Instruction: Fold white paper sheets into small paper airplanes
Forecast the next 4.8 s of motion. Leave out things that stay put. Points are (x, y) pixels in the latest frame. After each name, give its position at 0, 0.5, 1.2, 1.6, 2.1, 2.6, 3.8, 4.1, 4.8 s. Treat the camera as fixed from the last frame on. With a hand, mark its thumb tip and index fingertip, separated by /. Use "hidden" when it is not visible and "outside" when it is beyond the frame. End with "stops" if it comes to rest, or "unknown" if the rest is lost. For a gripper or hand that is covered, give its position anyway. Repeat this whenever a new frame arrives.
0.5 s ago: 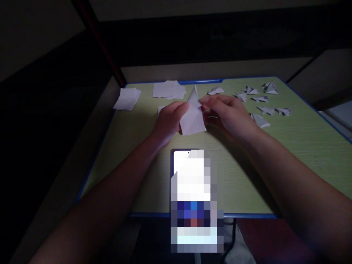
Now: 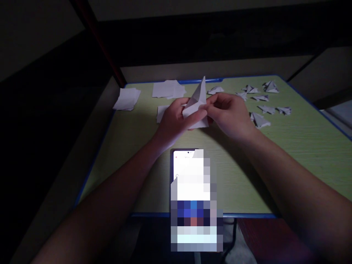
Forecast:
white paper sheet: (198, 105) (187, 113) (194, 124) (192, 120) (193, 115) (190, 111) (195, 112) (194, 115) (197, 118)
left hand: (200, 106)/(194, 104) (182, 99)/(180, 111) (189, 115)/(190, 121) (186, 112)/(188, 113) (186, 112)/(186, 109) (185, 101)/(187, 107) (193, 113)/(191, 100) (189, 113)/(191, 103) (192, 116)/(200, 106)
right hand: (199, 109)/(205, 110) (190, 117)/(199, 117) (201, 108)/(202, 106) (202, 107)/(204, 106) (206, 102)/(207, 102) (191, 116)/(191, 108) (199, 105)/(202, 107) (196, 107)/(199, 110) (197, 105)/(200, 111)

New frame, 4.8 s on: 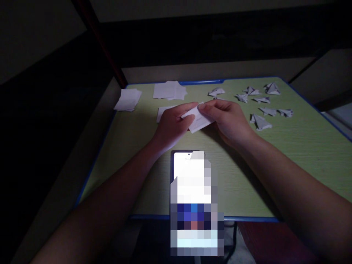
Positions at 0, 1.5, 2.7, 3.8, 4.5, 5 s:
left hand: (193, 117)/(201, 108) (192, 113)/(190, 109) (192, 113)/(194, 103) (191, 111)/(194, 104) (193, 112)/(196, 105) (193, 113)/(194, 105)
right hand: (198, 107)/(201, 113) (197, 111)/(198, 110) (196, 110)/(193, 108) stops

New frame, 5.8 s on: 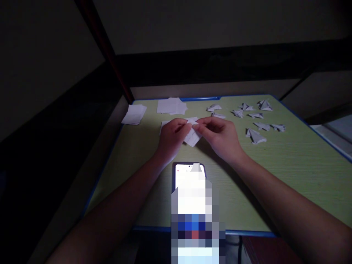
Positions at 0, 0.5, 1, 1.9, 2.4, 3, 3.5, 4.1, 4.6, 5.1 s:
white paper sheet: (192, 135) (192, 137) (192, 136) (197, 128) (198, 124) (198, 124) (196, 124) (199, 130) stops
left hand: (192, 126)/(190, 128) (192, 126)/(192, 130) (193, 126)/(194, 131) (191, 127)/(192, 125) (194, 128)/(194, 118) (193, 127)/(193, 116) (191, 125)/(193, 118) (191, 131)/(197, 122) stops
right hand: (194, 127)/(193, 126) (192, 128)/(193, 131) (193, 128)/(193, 130) (201, 121)/(200, 123) (204, 118)/(204, 120) (204, 119)/(204, 120) (198, 122)/(198, 126) (201, 122)/(201, 118) (199, 124)/(200, 122) (200, 124)/(200, 122)

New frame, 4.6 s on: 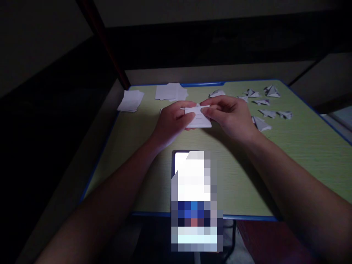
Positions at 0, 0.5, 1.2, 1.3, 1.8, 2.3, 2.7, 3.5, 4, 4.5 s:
white paper sheet: (198, 117) (198, 117) (194, 120) (194, 120) (191, 117) (192, 119) (191, 124) (199, 118) (204, 121) (203, 119)
left hand: (193, 116)/(196, 107) (193, 116)/(196, 108) (193, 114)/(193, 113) (193, 114)/(192, 117) (190, 111)/(189, 115) (191, 115)/(193, 112) (194, 115)/(194, 119) (196, 101)/(195, 106) (199, 100)/(199, 105) (198, 103)/(198, 104)
right hand: (201, 110)/(201, 107) (201, 109)/(201, 107) (199, 112)/(198, 109) (198, 113)/(197, 110) (192, 120)/(200, 122) (191, 121)/(201, 123) (191, 124)/(199, 126) (197, 107)/(198, 113) (198, 110)/(196, 113) (199, 109)/(201, 113)

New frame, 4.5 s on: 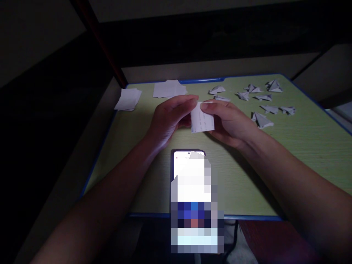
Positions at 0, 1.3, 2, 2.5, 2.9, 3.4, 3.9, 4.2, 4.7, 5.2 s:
white paper sheet: (202, 117) (194, 113) (193, 111) (197, 106) (194, 106) (192, 104) (195, 102) (190, 112) (196, 108) (196, 105)
left hand: (196, 100)/(196, 102) (189, 104)/(189, 110) (189, 100)/(187, 106) (196, 111)/(195, 119) (191, 110)/(192, 118) (188, 110)/(186, 122) (183, 94)/(188, 112) (184, 107)/(186, 101) (188, 107)/(192, 113) (188, 109)/(190, 113)
right hand: (197, 106)/(200, 111) (200, 100)/(203, 113) (197, 102)/(203, 116) (203, 98)/(208, 109) (200, 102)/(204, 109) (198, 105)/(202, 109) (203, 106)/(202, 108) (202, 102)/(202, 104) (206, 100)/(209, 102) (202, 103)/(206, 105)

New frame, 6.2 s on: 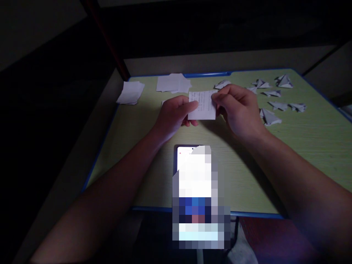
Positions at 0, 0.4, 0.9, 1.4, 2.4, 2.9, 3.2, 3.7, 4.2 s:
right hand: (211, 95)/(217, 106) (215, 97)/(219, 101) (214, 96)/(219, 106) (217, 104)/(221, 110) (207, 200)/(206, 164) (204, 202)/(205, 165) (206, 202)/(206, 165) (208, 202)/(207, 166) (205, 203)/(205, 166)

